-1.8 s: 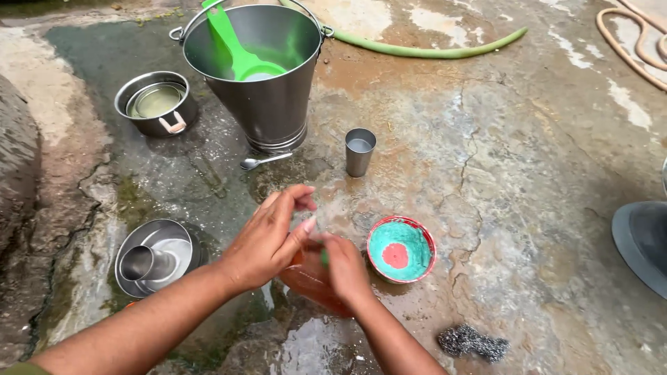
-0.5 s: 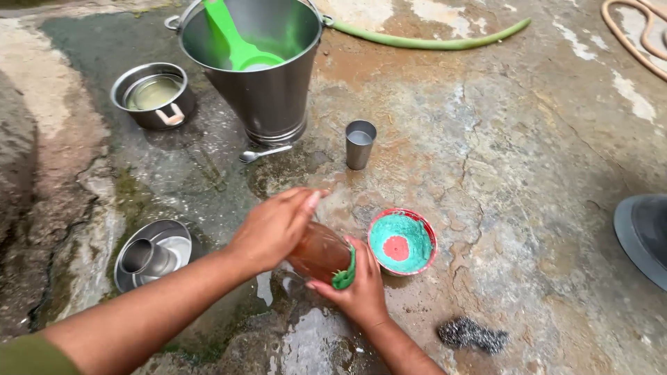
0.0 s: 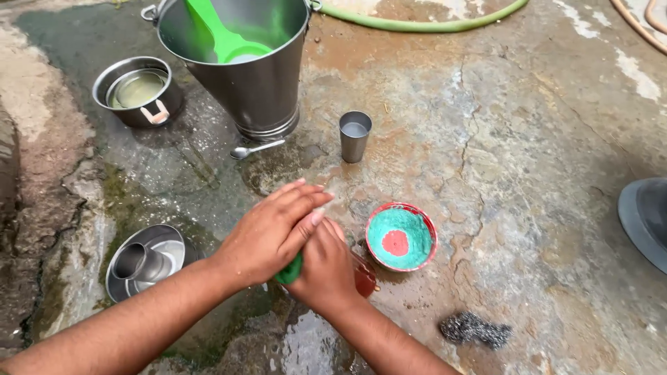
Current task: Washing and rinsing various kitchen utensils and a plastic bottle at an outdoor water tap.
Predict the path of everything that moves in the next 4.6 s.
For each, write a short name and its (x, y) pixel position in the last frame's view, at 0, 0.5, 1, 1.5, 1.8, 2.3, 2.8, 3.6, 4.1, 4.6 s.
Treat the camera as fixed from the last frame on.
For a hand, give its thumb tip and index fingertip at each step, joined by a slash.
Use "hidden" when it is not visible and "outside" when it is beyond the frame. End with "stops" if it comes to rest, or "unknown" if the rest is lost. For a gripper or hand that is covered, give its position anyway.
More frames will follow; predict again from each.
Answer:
translucent orange plastic bottle: (331, 260) (317, 255) (297, 242) (300, 259) (319, 266) (312, 257) (334, 268) (326, 179) (279, 150) (306, 196)
green scrub pad: (290, 270) (346, 285) (301, 269) (333, 287) (283, 277) (350, 289) (300, 288) (344, 252) (361, 233) (393, 215)
left hand: (318, 214)/(327, 192) (305, 215)/(325, 193) (287, 189)/(291, 177) (285, 200)/(305, 189) (309, 221)/(328, 201) (281, 203)/(287, 196) (318, 215)/(326, 198) (354, 208)/(311, 170) (317, 160)/(274, 137) (324, 215)/(282, 166)
right hand: (276, 258)/(294, 223) (321, 287)/(351, 238) (273, 275)/(306, 214) (299, 302)/(328, 239) (261, 276)/(291, 223) (337, 291)/(361, 247) (282, 274)/(306, 231) (322, 245)/(346, 209) (376, 212)/(342, 216) (379, 206)/(371, 197)

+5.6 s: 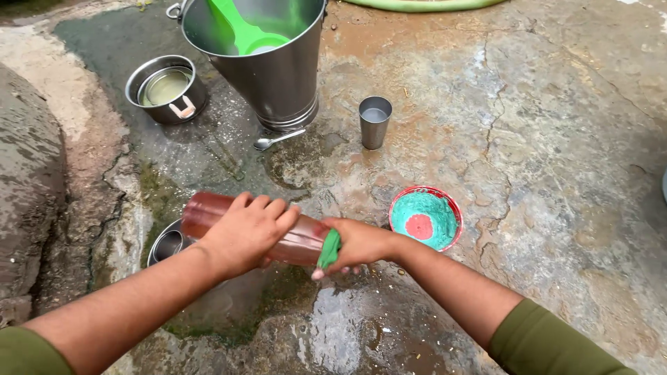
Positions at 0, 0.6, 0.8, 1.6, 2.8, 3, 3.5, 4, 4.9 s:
translucent orange plastic bottle: (261, 229) (263, 220) (262, 214) (265, 213) (263, 230) (263, 230) (259, 214) (272, 210) (320, 149)
green scrub pad: (329, 248) (360, 193) (352, 211) (334, 245) (332, 256) (335, 254) (333, 250) (323, 251) (374, 190)
left hand: (262, 265)/(288, 214) (267, 252)/(267, 188) (262, 248)/(264, 186) (253, 240)/(288, 187) (276, 268)/(300, 213) (273, 258)/(303, 211) (276, 247)/(306, 207) (291, 253)/(312, 200) (340, 159)/(301, 112)
right hand: (323, 267)/(320, 237) (349, 197)/(359, 183) (345, 212)/(345, 201) (322, 253)/(307, 242) (324, 274)/(317, 265) (320, 274)/(307, 265) (322, 270)/(312, 259) (323, 249)/(321, 244) (384, 184)/(381, 182)

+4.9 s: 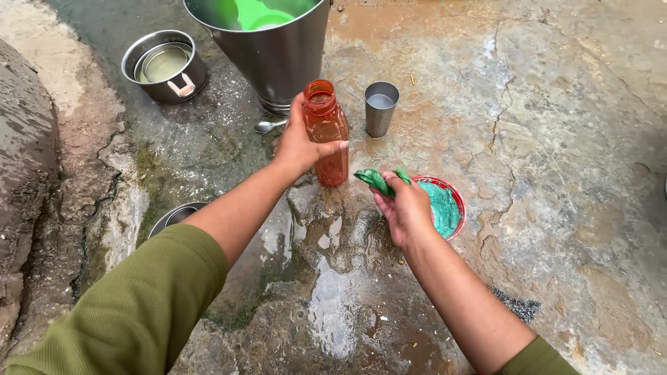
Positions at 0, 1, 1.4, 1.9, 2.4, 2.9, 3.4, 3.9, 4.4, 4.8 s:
translucent orange plastic bottle: (327, 135) (304, 161) stops
green scrub pad: (379, 180) (250, 268) (212, 311) (251, 280) (330, 231) (319, 268) (331, 254) (329, 243) (339, 237) (344, 232)
orange bottle cap: (166, 291) (166, 291) (173, 294) (210, 300) (311, 214) (317, 242) (309, 221) (321, 236) (333, 250) (352, 215)
steel bowl with a small steel cup inside: (184, 231) (184, 231) (190, 266) (203, 248) stops
left hand: (345, 146)/(307, 95) (143, 286)/(109, 274) (154, 314)/(142, 290) (211, 313)/(208, 309) (312, 224)/(305, 210) (309, 224)/(319, 240) (295, 219)/(302, 219) (309, 221)/(314, 222) (323, 216)/(326, 231) (350, 229)/(359, 230)
right hand: (390, 174)/(386, 172) (252, 267)/(249, 256) (213, 309)/(207, 300) (255, 271)/(248, 266) (326, 231)/(325, 217) (327, 261)/(317, 252) (311, 248)/(307, 243) (320, 244)/(316, 239) (347, 211)/(345, 219) (360, 209)/(347, 207)

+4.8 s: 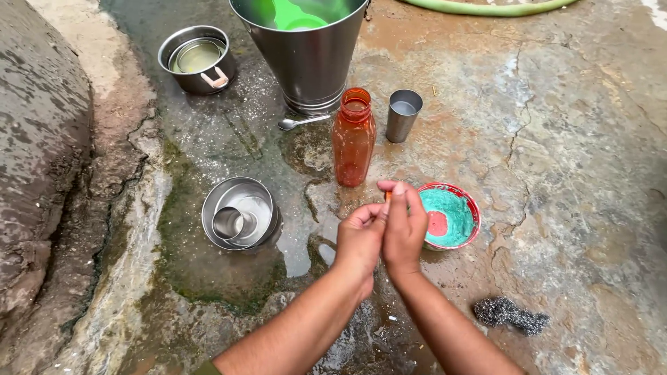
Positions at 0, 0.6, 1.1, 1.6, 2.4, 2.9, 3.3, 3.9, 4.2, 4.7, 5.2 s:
translucent orange plastic bottle: (353, 139) (353, 139) (353, 139) (353, 139) (353, 139) (353, 139) (359, 143) (209, 116) (151, 107) (143, 104) (182, 125)
green scrub pad: (380, 211) (387, 205) (396, 211) (372, 231) (437, 209) (443, 227) (449, 244) (449, 244) hidden hidden hidden
orange bottle cap: (388, 196) (377, 211) (382, 220) (364, 230) (351, 242) (351, 270) (363, 257) stops
left hand: (385, 209)/(393, 211) (385, 228)/(385, 226) (375, 231)/(377, 227) (342, 199)/(352, 217) (355, 224)/(351, 225) (349, 267)/(349, 253) (272, 140)/(261, 139) unknown
right hand: (399, 188)/(385, 187) (387, 180)/(382, 179) (388, 192)/(376, 200) (383, 197)/(368, 218) (439, 201)/(435, 198) (416, 184)/(435, 166) (341, 111)/(367, 89) (134, 89)/(152, 40) (66, 52)/(75, 16) (75, 70)/(60, 38) (209, 13)/(216, 41)

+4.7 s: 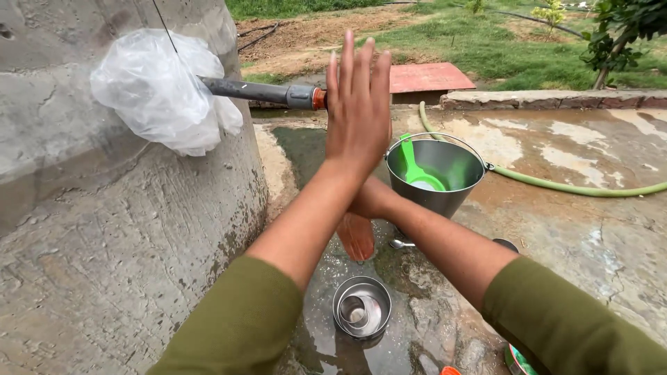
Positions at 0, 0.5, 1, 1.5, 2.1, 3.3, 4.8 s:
translucent orange plastic bottle: (354, 224) (353, 236) (355, 230) (358, 230) (347, 260) (352, 261) (360, 268)
left hand: (374, 101)/(381, 70) (368, 236)/(344, 204) (359, 206)/(340, 201) (364, 225)/(361, 207) (356, 221)/(330, 213) (370, 223)/(367, 216) (370, 230)/(349, 219)
right hand: (330, 202)/(326, 185) (385, 175)/(380, 188) (352, 203)/(338, 215) (352, 207)/(340, 222) (352, 273)/(347, 250) (359, 277)/(347, 248) (362, 235)/(371, 227)

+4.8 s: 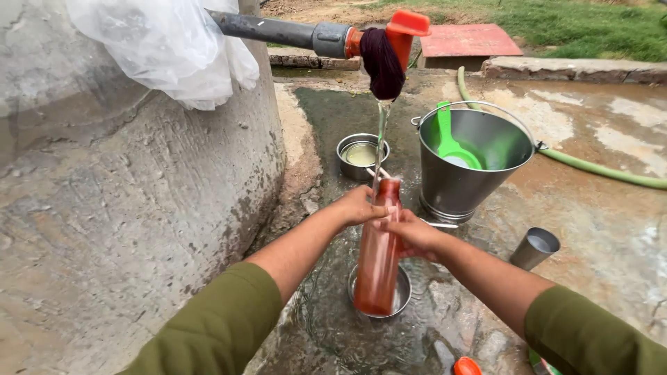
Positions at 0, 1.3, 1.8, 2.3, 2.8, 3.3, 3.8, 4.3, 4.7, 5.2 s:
translucent orange plastic bottle: (379, 250) (359, 221) (362, 211) (352, 221) (366, 230) (367, 215) (364, 227) (367, 217) (370, 216) (375, 232)
left hand: (395, 211)/(372, 195) (363, 200)/(369, 214) (378, 207)/(369, 212) (355, 175)/(329, 190) (377, 219)/(371, 183) (382, 207)/(384, 180) (374, 203)/(374, 180) (376, 200)/(376, 175) (375, 186)/(375, 161) (366, 203)/(363, 182)
right hand: (386, 215)/(396, 207) (365, 183)/(358, 206) (362, 188)/(347, 209) (357, 228)/(364, 197) (362, 242)/(367, 199) (359, 234)/(370, 187) (359, 238)/(370, 196) (364, 232)/(370, 185) (365, 223)/(374, 180) (369, 232)/(381, 198)

